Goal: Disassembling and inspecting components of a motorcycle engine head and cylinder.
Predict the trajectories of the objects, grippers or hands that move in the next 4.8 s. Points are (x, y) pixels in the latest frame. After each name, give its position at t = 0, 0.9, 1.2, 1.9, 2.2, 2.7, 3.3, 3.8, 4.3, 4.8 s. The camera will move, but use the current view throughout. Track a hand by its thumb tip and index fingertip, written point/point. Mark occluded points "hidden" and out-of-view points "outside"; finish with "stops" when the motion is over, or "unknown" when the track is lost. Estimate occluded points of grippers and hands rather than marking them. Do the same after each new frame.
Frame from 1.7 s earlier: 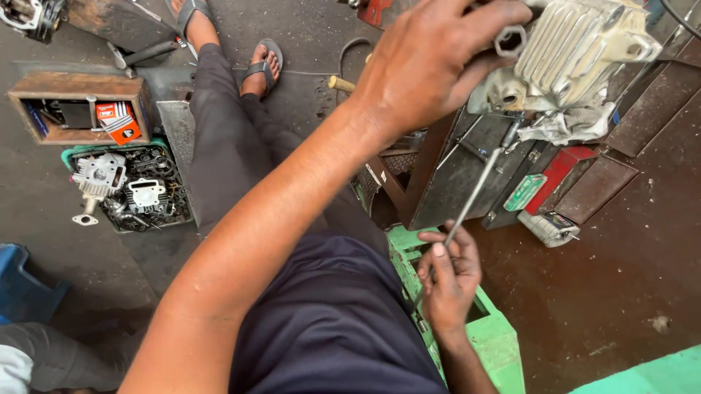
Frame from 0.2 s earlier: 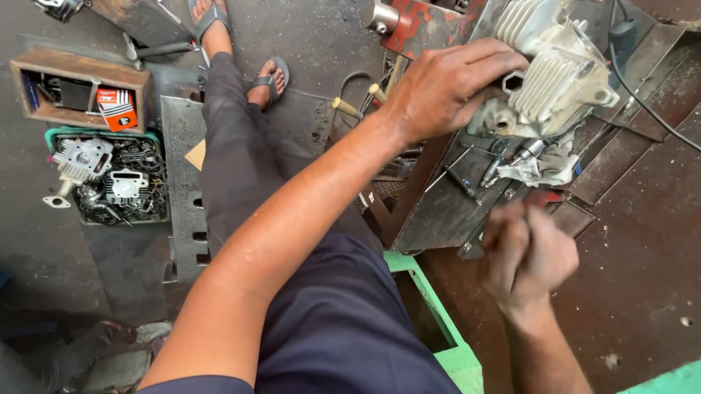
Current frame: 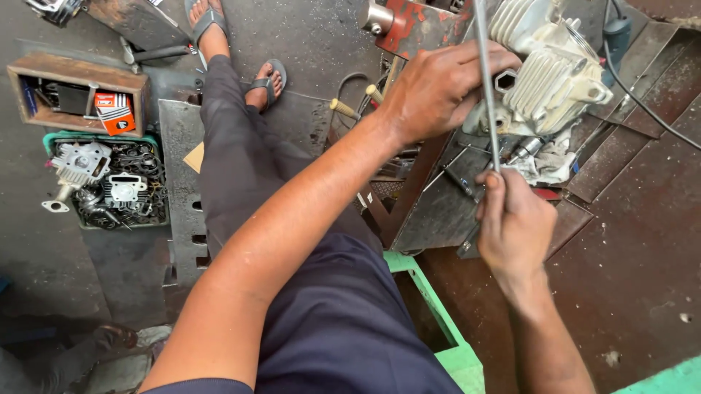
long steel rod (tommy bar): (487, 93) (483, 192) (436, 197) (410, 190) (410, 185) (424, 172) (424, 161) (426, 137) (459, 80) (463, 74)
tubular hex socket wrench: (504, 81) (494, 81) (489, 87) (476, 86) (487, 90) (491, 87) (495, 86) (498, 89) (479, 82) (479, 82)
left hand: (492, 89)/(517, 57) (486, 92)/(522, 62) (473, 92)/(515, 66) (462, 97)/(504, 71) (466, 96)/(512, 74) (478, 95)/(515, 73) (479, 95)/(515, 74) (479, 97)/(507, 77) (453, 134)/(458, 93) (428, 19)/(446, 24)
right hand: (500, 183)/(491, 192) (454, 251)/(436, 249) (423, 257)/(410, 254) (391, 256)/(379, 251) (403, 241)/(393, 235) (413, 232)/(412, 223) (410, 232)/(408, 223) (410, 199)/(404, 194) (430, 152)/(422, 147) (488, 149)/(489, 155)

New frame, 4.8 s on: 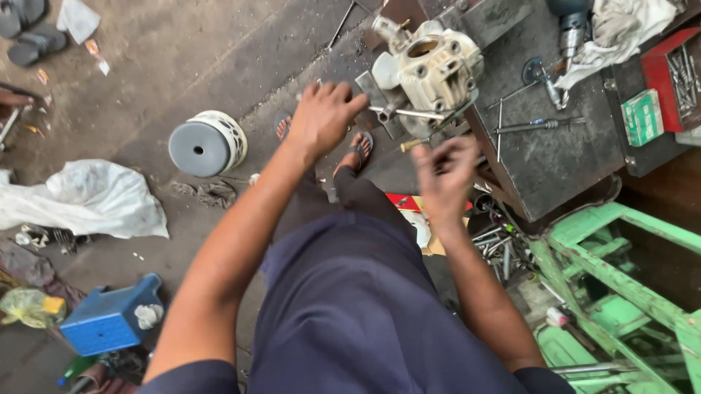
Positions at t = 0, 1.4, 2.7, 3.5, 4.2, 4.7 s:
long steel rod (tommy bar): (392, 111) (405, 124) (408, 89) (422, 127) (414, 140) (415, 126)
left hand: (346, 116)/(358, 105) (415, 163)/(423, 146) (405, 54)/(416, 30) (433, 154)/(449, 136) (396, 163)/(389, 141) (374, 150)/(375, 149)
right hand: (411, 152)/(428, 146) (450, 170)/(450, 159) (390, 153)/(389, 155) (434, 186)/(434, 180) (409, 206)/(426, 201) (353, 190)/(354, 181)

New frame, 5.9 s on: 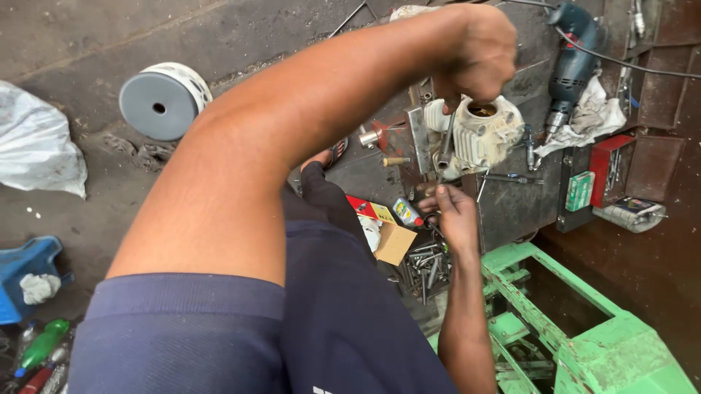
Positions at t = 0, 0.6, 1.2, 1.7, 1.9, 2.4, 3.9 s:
long steel rod (tommy bar): (448, 137) (464, 89) (427, 96) (432, 99) (437, 100) (441, 99) (469, 126)
left hand: (438, 107)/(453, 84) (457, 143)/(440, 93) (443, 144)/(426, 134) (440, 143)/(423, 140) (442, 144)/(426, 143) (443, 149)/(426, 134) (442, 156)/(436, 141)
right hand: (441, 187)/(429, 191) (425, 183)/(414, 175) (423, 179)/(405, 186) (421, 184)/(405, 191) (419, 183)/(401, 189) (411, 178)/(396, 185) (484, 123)/(506, 97)

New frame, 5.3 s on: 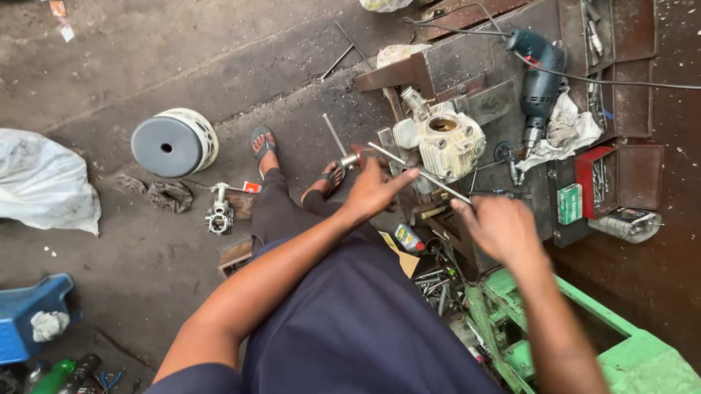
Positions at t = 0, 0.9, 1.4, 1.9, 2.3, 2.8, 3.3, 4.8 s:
long steel rod (tommy bar): (425, 175) (412, 181) (409, 168) (416, 161) (422, 154) (430, 146) (429, 149) (417, 159)
left hand: (411, 174)/(388, 176) (418, 173)/(397, 151) (417, 179)/(406, 152) (413, 182)/(412, 162) (419, 163)/(408, 149) (423, 166)/(410, 149) (400, 184)/(412, 160) (386, 179)/(376, 171)
right hand: (459, 198)/(481, 212) (419, 220)/(422, 240) (371, 207)/(374, 221) (358, 196)/(351, 207) (391, 204)/(384, 220) (385, 207)/(379, 217) (397, 198)/(397, 192) (445, 145)/(458, 123)

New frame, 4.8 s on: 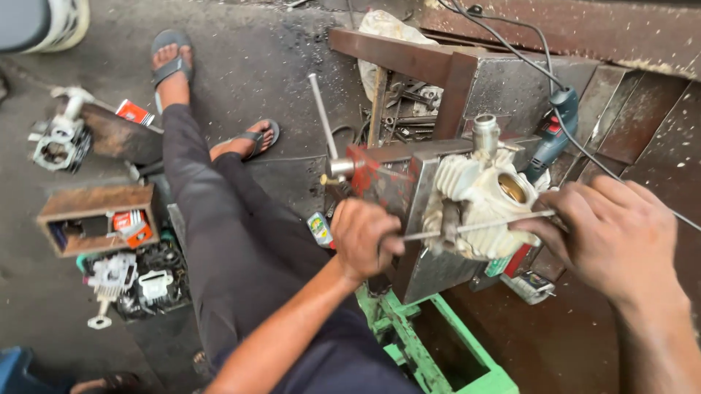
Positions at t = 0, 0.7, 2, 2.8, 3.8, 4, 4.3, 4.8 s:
long steel rod (tommy bar): (469, 228) (463, 243) (471, 237) (460, 239) (458, 242) (455, 248) (450, 247) (451, 236)
left hand: (409, 234)/(393, 214) (411, 262)/(399, 252) (396, 220)/(389, 216) (404, 199)/(394, 192) (427, 180)/(414, 168) (433, 180)/(417, 166) (440, 172)/(427, 161) (470, 168)/(459, 150)
right hand: (515, 224)/(551, 206) (527, 244)/(551, 212) (521, 260)/(574, 247) (548, 266)/(567, 275) (499, 287)/(543, 297) (485, 297)/(525, 307) (488, 291)/(517, 311) (484, 286)/(494, 308)

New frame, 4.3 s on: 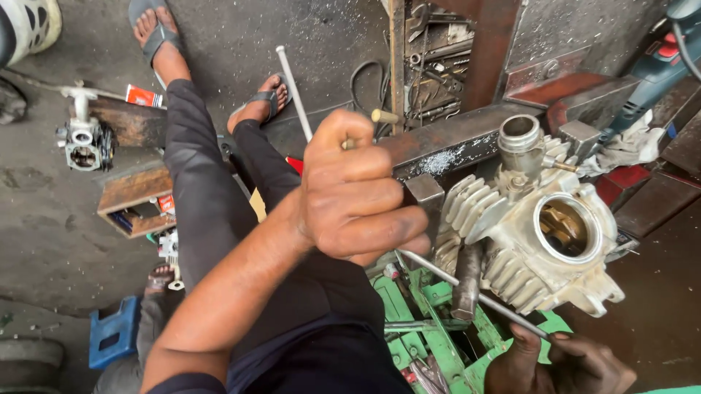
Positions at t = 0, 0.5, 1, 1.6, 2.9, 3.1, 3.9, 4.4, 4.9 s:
long steel rod (tommy bar): (466, 289) (465, 283) (458, 275) (458, 270) (481, 275) (484, 265) (464, 233) (450, 237) (455, 221)
left hand: (431, 232)/(411, 214) (475, 237)/(457, 210) (457, 240)/(463, 204) (501, 247)/(503, 209) (556, 250)/(565, 232) (595, 270)/(599, 246) (515, 180)/(479, 167) (496, 151)/(466, 133) (518, 104)/(491, 85)
right hand: (527, 314)/(565, 342) (518, 319)/(532, 342) (495, 323)/(503, 335) (476, 328)/(477, 332) (411, 315)/(408, 308) (411, 306)/(416, 303) (452, 277)/(437, 279) (439, 301)/(421, 297) (442, 305)/(413, 300)

